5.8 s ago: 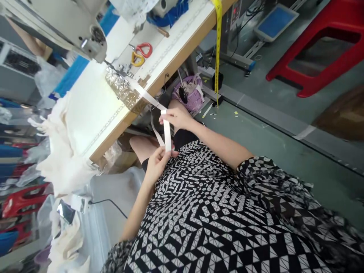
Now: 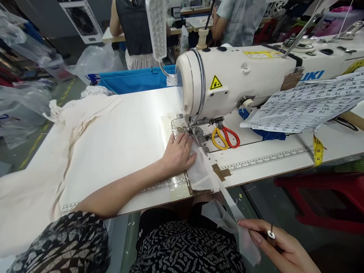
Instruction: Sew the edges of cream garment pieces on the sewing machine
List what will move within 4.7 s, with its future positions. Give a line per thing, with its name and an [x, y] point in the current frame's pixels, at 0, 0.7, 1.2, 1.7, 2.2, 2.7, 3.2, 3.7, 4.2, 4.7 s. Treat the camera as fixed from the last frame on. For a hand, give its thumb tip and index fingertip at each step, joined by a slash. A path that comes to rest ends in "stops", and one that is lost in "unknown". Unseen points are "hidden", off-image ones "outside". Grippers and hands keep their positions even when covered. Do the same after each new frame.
wooden-handled awl: [271, 236] [260, 223] [250, 206] [238, 188] [224, 191] [227, 192] [228, 192] [229, 192] [223, 168] [212, 162]
cream fabric piece: [213, 186] [209, 176] [207, 169] [205, 165] [200, 166] [200, 164] [200, 162] [201, 161] [201, 179] [197, 153]
left hand: [195, 152]/[192, 138] [195, 155]/[195, 145] [195, 155]/[195, 145] [196, 155]/[196, 145] [189, 145]/[191, 141] [190, 146]/[190, 138] [192, 152]/[194, 143] [192, 152]/[194, 142] [185, 140]/[190, 141] [188, 138]/[188, 140]
right hand: [249, 229]/[238, 223] [241, 219]/[231, 216] [231, 204]/[223, 202] [223, 190]/[215, 184] [213, 192]/[206, 189] [216, 191]/[209, 189] [217, 191]/[209, 189] [220, 190]/[211, 185] [213, 168]/[199, 164] [212, 167]/[209, 158]

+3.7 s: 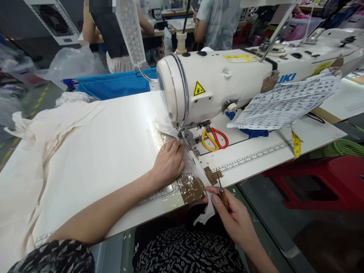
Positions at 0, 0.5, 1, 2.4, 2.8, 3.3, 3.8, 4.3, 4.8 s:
wooden-handled awl: [223, 195] [215, 174] [204, 166] [190, 151] [190, 151] [214, 191] [221, 200] [222, 189] [214, 191]
cream fabric piece: [193, 165] [194, 185] [189, 157] [181, 152] [181, 153] [193, 166] [197, 173] [201, 177] [197, 179]
left hand: [184, 156]/[185, 146] [175, 144]/[181, 145] [178, 142]/[178, 144] [178, 141]/[177, 142] [181, 141]/[178, 144] [181, 147]/[185, 147] [179, 154]/[186, 147] [176, 150]/[183, 144] [181, 151]/[185, 144]
right hand: [213, 195]/[205, 190] [204, 176]/[190, 172] [204, 171]/[200, 162] [194, 158]/[189, 151] [194, 157]/[190, 150] [211, 188]/[202, 182] [217, 205]/[208, 197] [213, 191]/[205, 185] [209, 191]/[202, 188]

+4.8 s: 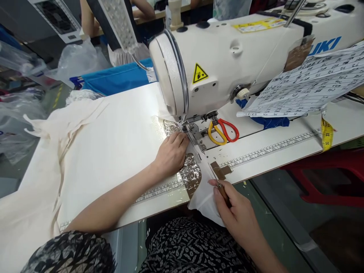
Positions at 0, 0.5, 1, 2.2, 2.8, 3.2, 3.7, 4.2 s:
wooden-handled awl: [221, 189] [216, 175] [209, 165] [181, 161] [201, 152] [198, 149] [197, 148] [195, 147]
cream fabric piece: [202, 176] [200, 175] [196, 171] [181, 167] [185, 154] [184, 152] stops
left hand: [185, 147]/[189, 139] [180, 142]/[189, 142] [179, 142]/[189, 141] [184, 141]/[187, 139] [181, 134]/[184, 137] stops
right hand: [215, 190]/[208, 185] [211, 176]/[204, 174] [206, 167]/[199, 165] [186, 168]/[175, 159] [203, 154]/[200, 148] [199, 151]/[196, 146] stops

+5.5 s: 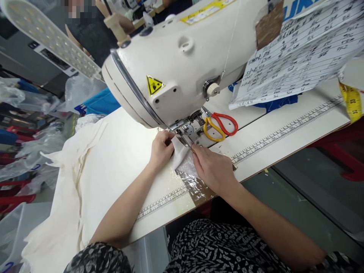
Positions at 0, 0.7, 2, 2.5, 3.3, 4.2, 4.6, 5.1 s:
wooden-handled awl: [192, 149] [217, 187] [205, 168] [199, 164] [197, 165] [226, 164] [227, 164] [209, 162]
cream fabric piece: [181, 155] [190, 174] [194, 172] [189, 165] [174, 150] [163, 142] [161, 140] [157, 136]
left hand: [175, 139]/[175, 141] [178, 148]/[186, 145] [188, 160]/[187, 144] [186, 160]/[188, 145] [188, 157]/[188, 145] [190, 160]/[189, 148] [190, 161]/[189, 147] [186, 156]/[185, 143]
right hand: [195, 153]/[192, 147] [216, 186]/[209, 181] [211, 171]/[205, 163] [204, 166]/[198, 161] [201, 168]/[196, 166] [219, 166]/[215, 161] [219, 165]/[216, 160] [211, 168]/[204, 157]

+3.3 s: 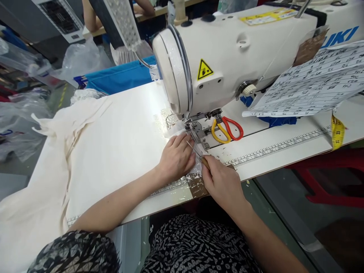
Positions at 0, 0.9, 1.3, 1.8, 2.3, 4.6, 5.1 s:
wooden-handled awl: [202, 159] [230, 163] [230, 163] [216, 159] [195, 148] hidden hidden
cream fabric piece: [188, 140] [178, 131] [176, 128] [173, 124] [172, 122] [163, 116] [163, 116]
left hand: [193, 151]/[195, 141] [195, 155]/[195, 143] [195, 155]/[195, 142] [192, 150]/[192, 138] [189, 146]/[190, 137] [60, 206]/[62, 201] [50, 210]/[59, 209]
right hand: [206, 163]/[200, 161] [223, 164]/[219, 159] [223, 163]/[220, 158] [217, 164]/[211, 153] [193, 157]/[192, 151] unknown

